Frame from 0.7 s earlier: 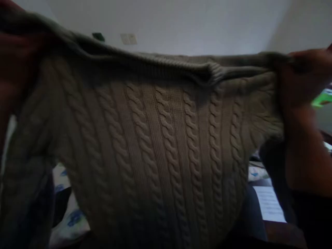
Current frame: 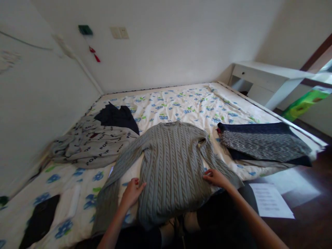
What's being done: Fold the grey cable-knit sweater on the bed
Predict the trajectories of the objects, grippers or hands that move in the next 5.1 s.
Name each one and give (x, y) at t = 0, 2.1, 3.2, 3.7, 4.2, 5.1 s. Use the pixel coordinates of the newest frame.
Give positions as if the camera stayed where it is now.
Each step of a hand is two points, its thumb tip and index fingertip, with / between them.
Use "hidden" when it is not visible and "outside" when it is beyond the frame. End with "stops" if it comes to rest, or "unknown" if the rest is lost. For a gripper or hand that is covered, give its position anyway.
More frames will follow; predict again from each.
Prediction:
grey cable-knit sweater: (172, 168) (180, 177) (178, 171) (176, 169) (175, 170) (173, 171)
left hand: (146, 182)/(140, 181) (150, 218)/(148, 218) (61, 213)/(63, 210) (148, 190)/(148, 193) (142, 192)/(140, 198) (138, 194)/(136, 201)
right hand: (202, 176)/(204, 176) (220, 181)/(220, 180) (206, 169)/(204, 166) (209, 163)/(209, 163) (213, 162)/(212, 164) (208, 164)/(212, 168)

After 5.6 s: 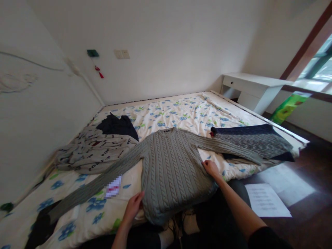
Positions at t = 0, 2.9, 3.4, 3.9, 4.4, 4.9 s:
left hand: (144, 191)/(144, 198) (146, 193)/(142, 195) (145, 190)/(142, 196) (148, 171)/(147, 165) (150, 165)/(150, 157) (149, 165)/(149, 158)

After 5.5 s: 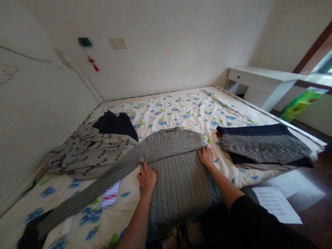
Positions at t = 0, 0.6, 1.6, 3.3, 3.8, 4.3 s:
right hand: (200, 151)/(202, 148) (203, 151)/(204, 149) (205, 165)/(209, 158) (213, 170)/(214, 167) stops

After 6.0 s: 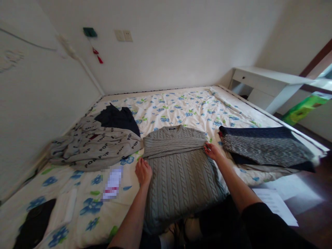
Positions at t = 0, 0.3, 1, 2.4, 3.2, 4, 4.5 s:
left hand: (146, 162)/(144, 156) (145, 165)/(144, 158) (141, 181)/(141, 183) (141, 215)/(137, 216) (146, 164)/(150, 156) (145, 167)/(148, 161) (148, 167)/(151, 159)
right hand: (207, 143)/(206, 141) (205, 153)/(204, 148) (215, 167)/(216, 170) (224, 181)/(228, 180) (204, 145)/(205, 142) (202, 139)/(203, 144) (206, 142)/(208, 141)

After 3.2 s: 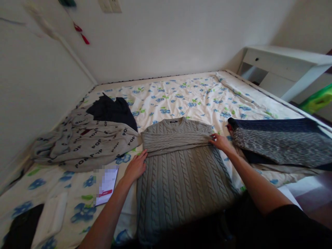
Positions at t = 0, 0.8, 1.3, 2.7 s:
right hand: (210, 140)/(211, 136) (207, 133)/(208, 139) (211, 137)/(214, 135) (205, 132)/(208, 131)

